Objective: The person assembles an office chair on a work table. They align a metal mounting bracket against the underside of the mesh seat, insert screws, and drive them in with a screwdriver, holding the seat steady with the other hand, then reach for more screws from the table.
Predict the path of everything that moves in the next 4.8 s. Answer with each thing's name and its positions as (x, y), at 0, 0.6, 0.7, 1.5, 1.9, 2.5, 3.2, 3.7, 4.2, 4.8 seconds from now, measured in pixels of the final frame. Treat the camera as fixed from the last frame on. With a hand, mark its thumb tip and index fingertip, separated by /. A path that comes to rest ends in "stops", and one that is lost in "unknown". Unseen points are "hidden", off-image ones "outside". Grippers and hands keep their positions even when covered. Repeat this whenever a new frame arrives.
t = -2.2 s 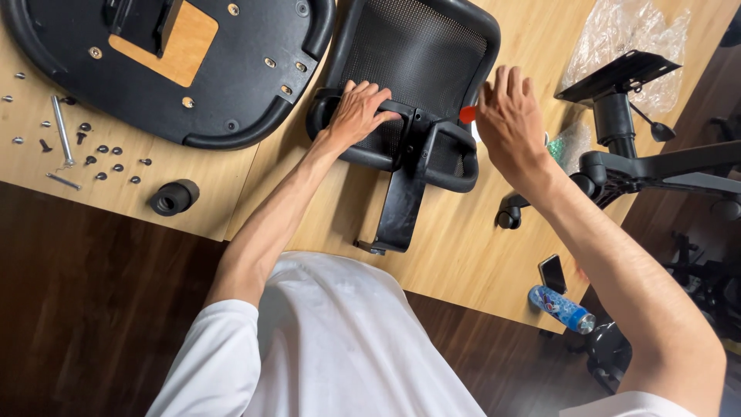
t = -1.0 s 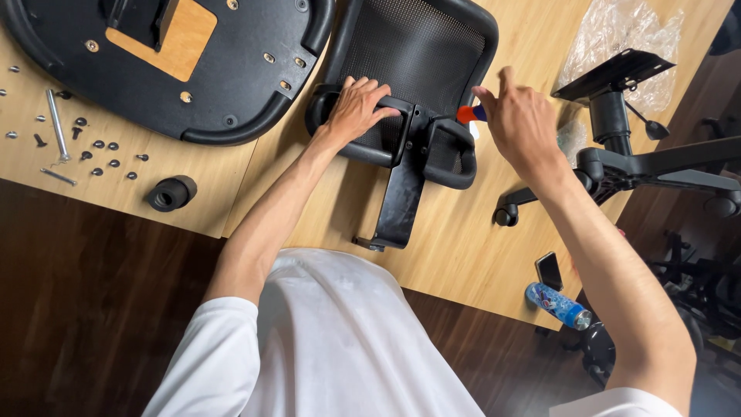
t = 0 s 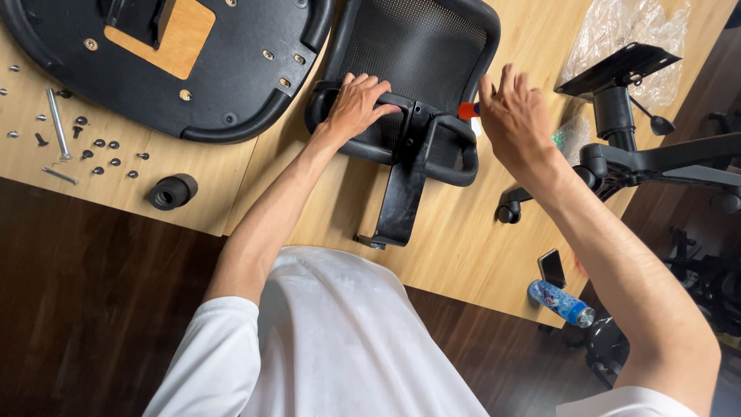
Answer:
left hand: (399, 109)/(387, 89) (399, 110)/(387, 90) (399, 110)/(387, 90) (400, 110)/(388, 90) (400, 109)/(387, 88) (404, 110)/(394, 86) (433, 115)/(433, 111) (399, 95)/(393, 80) (396, 104)/(382, 85) (397, 107)/(384, 86)
right hand: (502, 116)/(502, 87) (501, 124)/(498, 100) (503, 123)/(504, 104) (502, 118)/(500, 101) (490, 104)/(503, 99) (501, 118)/(489, 89) (511, 120)/(502, 100) (485, 127)/(497, 109) (484, 128)/(497, 111) (494, 115)/(487, 95)

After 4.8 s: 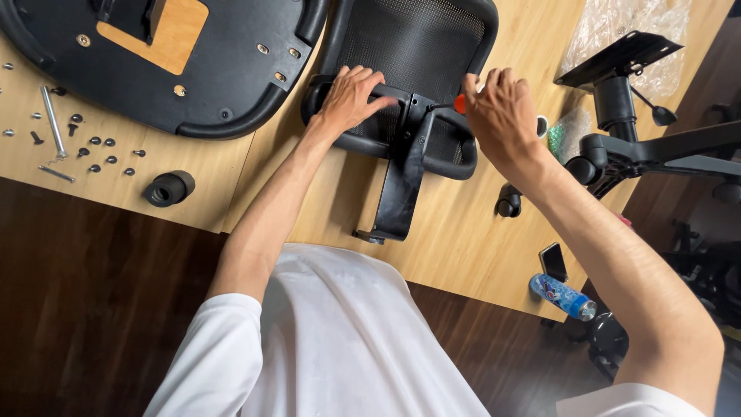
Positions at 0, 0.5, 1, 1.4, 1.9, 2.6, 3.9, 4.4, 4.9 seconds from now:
left hand: (393, 102)/(380, 81) (390, 103)/(381, 82) (391, 103)/(382, 82) (391, 104)/(381, 82) (391, 104)/(381, 84) (390, 103)/(380, 82) (389, 103)/(379, 83) (390, 103)/(379, 83) (407, 105)/(403, 76)
right hand: (491, 107)/(483, 87) (488, 110)/(485, 85) (489, 105)/(493, 88) (499, 120)/(484, 90) (503, 111)/(486, 82) (465, 100)/(471, 69) (498, 110)/(492, 86) (497, 116)/(488, 90) (498, 114)/(483, 82)

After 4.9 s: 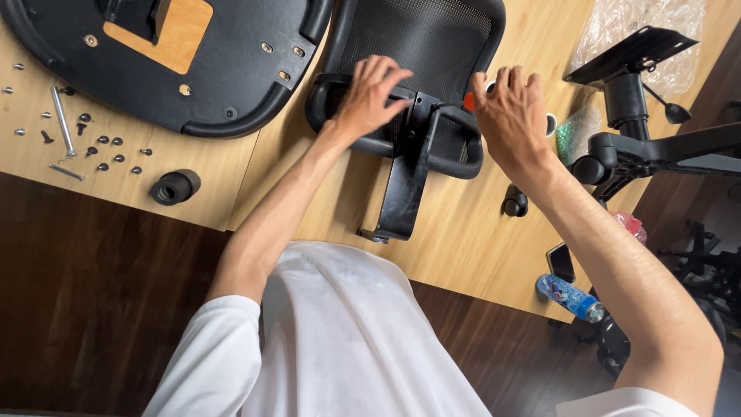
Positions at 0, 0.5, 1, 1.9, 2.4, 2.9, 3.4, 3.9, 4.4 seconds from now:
screwdriver with orange and blue handle: (470, 102) (483, 97) (464, 71) (188, 160) (283, 106) (463, 155) (463, 139) (458, 122) (458, 104)
short black screw: (434, 107) (443, 102) hidden hidden hidden (142, 175) stops
left hand: (412, 104)/(408, 75) (445, 105)/(447, 98) (379, 60)/(377, 52) (142, 184)/(142, 183) (152, 120)/(140, 108) (396, 84)/(387, 84) (409, 81)/(396, 96) (411, 84)/(394, 96) (415, 87)/(402, 96)
right hand: (504, 114)/(489, 81) (519, 116)/(507, 85) (468, 88)/(480, 71) (197, 171)/(206, 163) (292, 128)/(298, 118) (466, 166)/(476, 157) (468, 152)/(477, 142) (466, 120)/(473, 125) (470, 96)/(476, 114)

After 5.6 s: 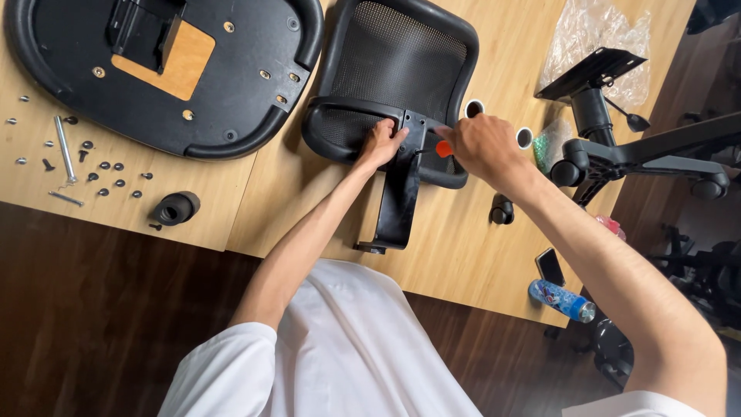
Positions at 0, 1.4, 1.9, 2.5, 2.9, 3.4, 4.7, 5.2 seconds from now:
screwdriver with orange and blue handle: (445, 148) (442, 149) (438, 150) (436, 149) (482, 126) (466, 137) (447, 148) (448, 150)
right hand: (440, 141)/(470, 145) (465, 149)/(463, 140) (463, 150)/(460, 143) (465, 151)/(458, 140) (458, 146)/(456, 129) (463, 143)/(466, 128) (471, 149)/(463, 125) (476, 154)/(469, 137)

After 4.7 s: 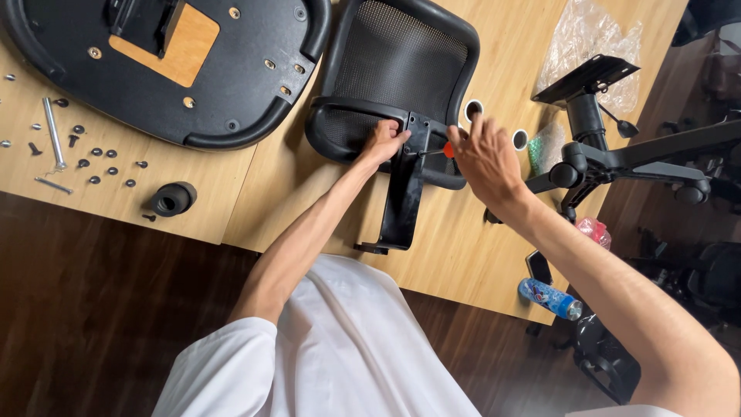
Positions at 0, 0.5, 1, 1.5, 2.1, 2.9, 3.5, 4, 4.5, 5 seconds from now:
right hand: (473, 153)/(465, 128) (477, 158)/(470, 140) (466, 142)/(463, 124) (452, 142)/(478, 130) (454, 149)/(469, 127) (474, 163)/(474, 131) (479, 156)/(473, 135) (489, 159)/(470, 134) (454, 133)/(469, 131) (459, 136)/(473, 129)

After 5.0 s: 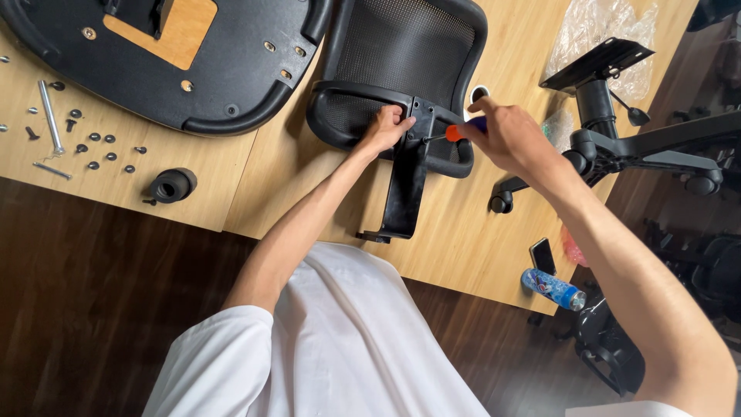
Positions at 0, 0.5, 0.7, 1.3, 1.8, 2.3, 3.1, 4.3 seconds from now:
screwdriver with orange and blue handle: (454, 133) (458, 137) (459, 133) (462, 140) (464, 133) (461, 132) (466, 129) (204, 166)
short black screw: (423, 140) (423, 140) (423, 140) (423, 140) (423, 140) (423, 140) (423, 130) (77, 178)
left hand: (413, 118)/(403, 126) (414, 118)/(402, 126) (413, 117)/(405, 124) (413, 118)/(401, 124) (413, 117)/(402, 123) (413, 117)/(402, 121) (425, 140)/(425, 131) (101, 185)/(99, 179)
right hand: (464, 123)/(479, 116) (479, 146)/(479, 111) (490, 136)/(487, 116) (502, 143)/(491, 125) (499, 140)/(490, 116) (491, 136)/(487, 119) (500, 147)/(490, 114) (214, 180)/(224, 172)

